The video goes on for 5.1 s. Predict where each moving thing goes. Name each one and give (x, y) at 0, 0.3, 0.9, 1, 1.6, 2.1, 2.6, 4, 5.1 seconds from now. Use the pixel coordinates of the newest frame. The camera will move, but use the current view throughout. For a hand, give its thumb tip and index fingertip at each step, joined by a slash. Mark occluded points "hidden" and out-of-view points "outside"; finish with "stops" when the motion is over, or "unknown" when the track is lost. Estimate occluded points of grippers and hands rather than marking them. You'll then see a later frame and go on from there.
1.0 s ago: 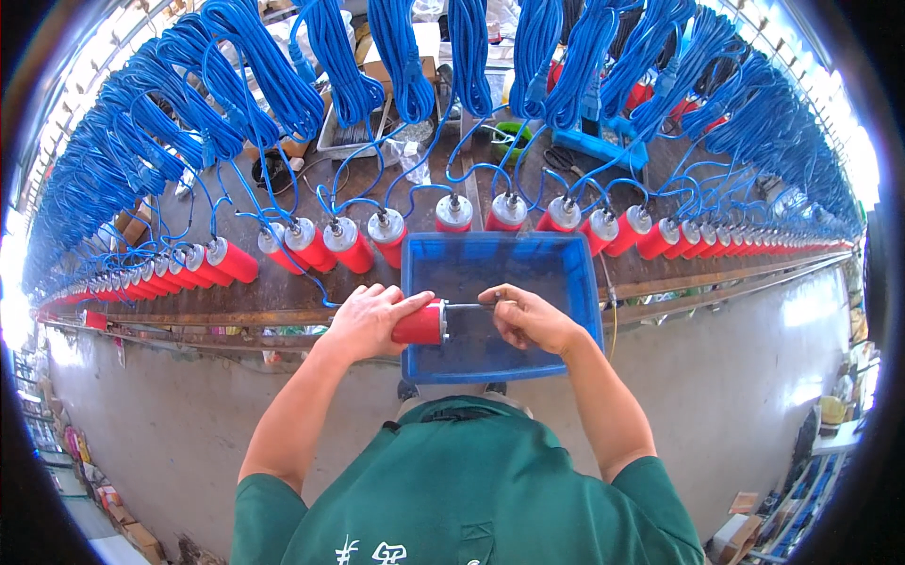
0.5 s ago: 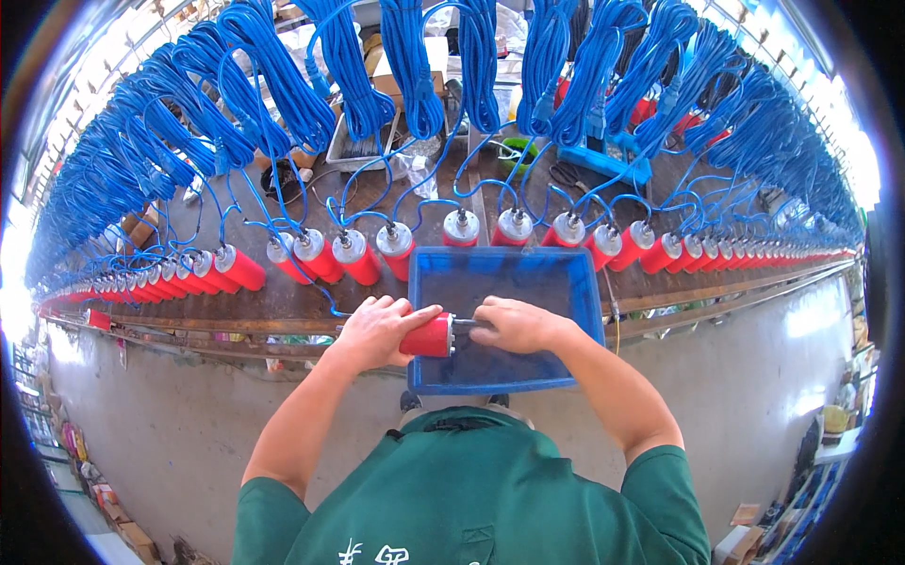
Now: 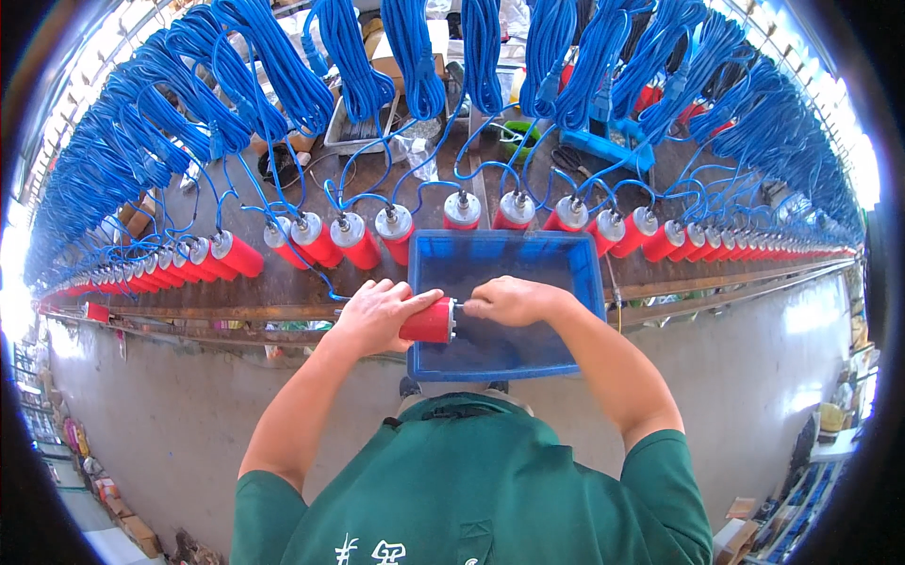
red cylindrical pump with blue cord: (421, 321) (423, 321) (423, 319) (413, 317) (347, 326) (267, 276) (273, 250) (264, 252) (264, 252)
red cylindrical pump with blue cord: (287, 243) (287, 243) (287, 243) (287, 243) (287, 243) (287, 243) (287, 243) (287, 243) (289, 275)
metal T-handle socket wrench: (468, 305) (472, 307) (473, 311) (475, 316) (492, 304) (526, 317) (508, 328) (505, 337) (519, 347)
left hand: (409, 343)/(440, 290) (409, 342)/(440, 290) (415, 341)/(420, 283) (388, 328)/(343, 295) (320, 316)/(307, 307) (273, 268)/(245, 252) (282, 242)/(256, 227) (266, 206)/(261, 200) (307, 283)/(275, 271)
right hand: (471, 311)/(479, 306) (478, 317)/(482, 302) (445, 335)/(447, 298) (446, 338)/(450, 301) (466, 322)/(474, 281) (498, 319)/(509, 298) (484, 330)/(493, 313) (485, 340)/(490, 330) (505, 349)/(507, 347)

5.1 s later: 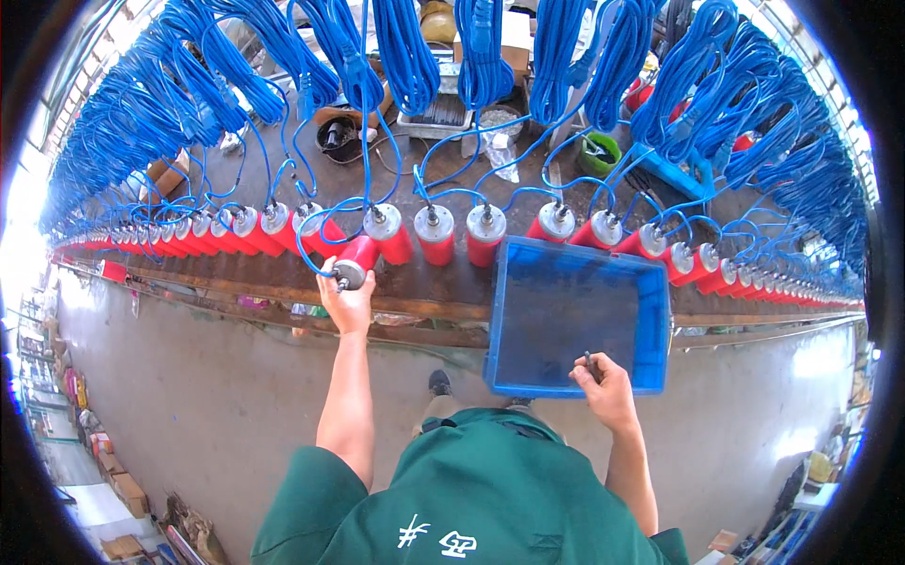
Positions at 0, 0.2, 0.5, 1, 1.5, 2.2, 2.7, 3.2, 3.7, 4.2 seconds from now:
red cylindrical pump with blue cord: (355, 263) (352, 293) (397, 331) (479, 327) (475, 325) (478, 321) (483, 323) (483, 323) (480, 322) (475, 319)
metal T-handle socket wrench: (591, 367) (597, 362) (589, 353) (577, 355) (561, 325) (562, 314) (567, 314) (563, 313) (561, 313) (551, 312)
left hand: (371, 272)/(336, 256) (353, 293)/(329, 285) (356, 332)/(363, 318) (435, 309)/(449, 307) (432, 301)/(448, 299) (435, 297)/(451, 299) (444, 300)/(456, 296) (444, 302)/(455, 298) (438, 298)/(453, 298) (432, 295)/(448, 294)
right hand: (579, 368)/(579, 366) (584, 363)/(584, 365) (583, 358)/(584, 355) (581, 364)/(582, 351) (568, 333)/(566, 322) (580, 327)/(576, 314) (594, 303)/(586, 300) (590, 313)/(583, 321) (590, 309)/(584, 334) (570, 304)/(566, 303)

